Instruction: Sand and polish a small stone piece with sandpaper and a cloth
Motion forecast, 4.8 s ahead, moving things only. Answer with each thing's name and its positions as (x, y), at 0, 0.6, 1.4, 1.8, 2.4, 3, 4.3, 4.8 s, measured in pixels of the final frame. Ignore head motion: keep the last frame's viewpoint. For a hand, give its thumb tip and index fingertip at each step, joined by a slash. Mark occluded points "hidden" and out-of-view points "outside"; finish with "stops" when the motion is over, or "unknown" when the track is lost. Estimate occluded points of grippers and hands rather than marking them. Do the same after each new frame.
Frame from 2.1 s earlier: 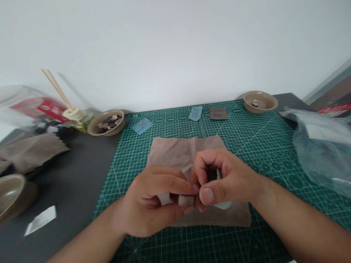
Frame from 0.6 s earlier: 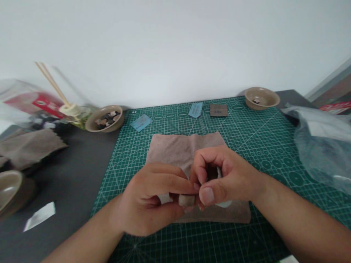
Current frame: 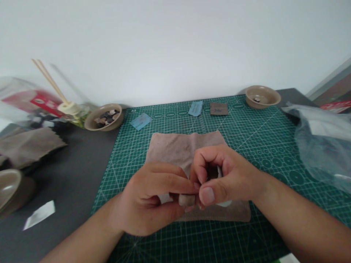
small brown stone piece: (187, 199) (185, 185) (186, 161) (186, 165) (187, 163) (187, 159) (186, 157) (187, 161)
grey sandpaper with blue backing: (223, 202) (223, 198) (215, 180) (214, 179) (212, 177) (209, 178) (207, 180) (207, 180)
left hand: (194, 206)/(203, 202) (193, 191)/(202, 182) (189, 167)/(195, 155) (188, 171)/(191, 162) (188, 168)/(190, 162) (185, 166)/(187, 158) (186, 163)/(192, 151) (185, 165)/(194, 162)
right hand: (196, 207)/(203, 184) (196, 196)/(206, 180) (184, 165)/(198, 160) (190, 167)/(193, 154) (194, 166)/(190, 157) (189, 165)/(186, 164) (188, 164)/(188, 171) (187, 166)/(188, 171)

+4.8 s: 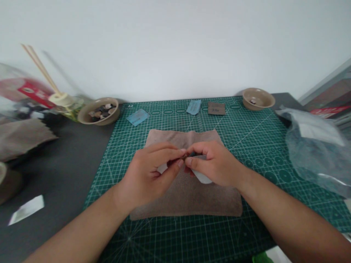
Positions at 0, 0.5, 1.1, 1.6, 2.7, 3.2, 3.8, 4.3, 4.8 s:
small brown stone piece: (184, 157) (183, 159) (179, 160) (171, 151) (173, 145) (175, 146) (175, 150) (175, 150) (178, 153)
grey sandpaper with blue backing: (202, 176) (201, 178) (201, 181) (191, 157) (187, 157) (186, 155) (185, 160) (182, 162) (184, 170)
left hand: (181, 161)/(190, 159) (180, 164)/(189, 161) (190, 171)/(189, 161) (182, 159)/(180, 147) (179, 151)/(179, 138) (185, 160)/(182, 138) (183, 160)/(184, 145) (183, 161)/(185, 146) (182, 158)/(184, 150)
right hand: (184, 162)/(184, 167) (182, 165)/(183, 170) (174, 162)/(188, 170) (179, 179)/(179, 154) (179, 168)/(186, 168) (175, 165)/(181, 173) (176, 169)/(177, 180) (176, 171)/(176, 181) (175, 169)/(192, 174)

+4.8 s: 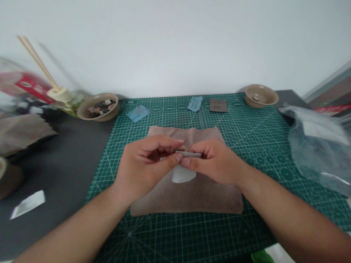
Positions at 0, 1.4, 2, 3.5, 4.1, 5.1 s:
small brown stone piece: (179, 150) (183, 152) (181, 158) (183, 159) stops
grey sandpaper with blue backing: (184, 167) (200, 155) (197, 149) (199, 150) (207, 147) (206, 146)
left hand: (182, 155)/(185, 146) (185, 161)/(191, 144) (188, 165)/(183, 158) (190, 165)/(189, 157) (188, 165)/(186, 155) (187, 161)/(186, 159)
right hand: (175, 166)/(193, 172) (193, 149)/(203, 159) (183, 161)/(194, 156) (189, 161)/(187, 155) (193, 157)/(202, 149) (191, 160)/(196, 151)

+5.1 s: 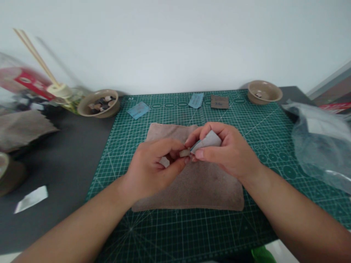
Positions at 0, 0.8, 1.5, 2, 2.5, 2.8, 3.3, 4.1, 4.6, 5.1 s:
small brown stone piece: (185, 153) (190, 164) (190, 168) (187, 169) (188, 170) (188, 170) (187, 169) (189, 174) (191, 180) (182, 153)
grey sandpaper with blue backing: (207, 142) (205, 155) (208, 157) (209, 156) (206, 156) (205, 155) (205, 155) (205, 170) (211, 186) (196, 166)
left hand: (188, 158)/(187, 156) (190, 165)/(189, 166) (192, 174)/(193, 171) (188, 174)/(191, 169) (187, 172)/(193, 168) (187, 170)/(195, 169) (188, 170)/(194, 168) (190, 174)/(195, 174) (194, 182)/(198, 178) (186, 158)/(185, 155)
right hand: (192, 156)/(197, 148) (188, 176)/(198, 164) (193, 183)/(204, 165) (197, 183)/(206, 163) (193, 179)/(202, 165) (191, 176)/(200, 165) (190, 175)/(193, 172) (188, 180)/(191, 177) (196, 191)/(204, 184) (186, 161)/(190, 162)

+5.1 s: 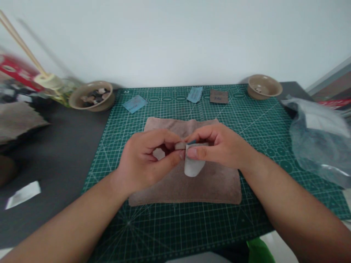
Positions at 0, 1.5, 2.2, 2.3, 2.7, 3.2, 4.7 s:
small brown stone piece: (180, 147) (181, 144) (186, 145) (190, 138) (190, 145) (193, 144) (189, 143)
grey sandpaper with blue backing: (194, 160) (191, 151) (188, 152) (188, 152) (185, 152) (187, 153) (185, 151)
left hand: (184, 152)/(183, 149) (182, 149)/(177, 150) (183, 146)/(190, 138) (185, 149)/(188, 135) (187, 157)/(189, 148) (187, 160)/(190, 149) (186, 159)/(185, 144)
right hand: (184, 155)/(188, 156) (188, 143)/(199, 137) (183, 146)/(184, 139) (189, 140)/(187, 138) (191, 148)/(190, 151) (191, 146)/(191, 149) (189, 143)/(187, 145)

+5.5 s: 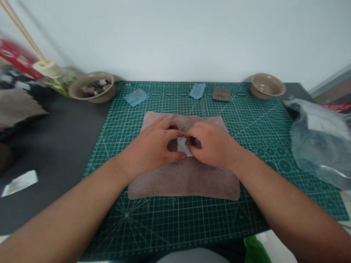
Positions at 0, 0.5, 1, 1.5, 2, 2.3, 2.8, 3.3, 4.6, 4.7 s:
small brown stone piece: (189, 142) (189, 142) (188, 138) (186, 145) (186, 137) (186, 138) (188, 137) (188, 137) (182, 145) (189, 135)

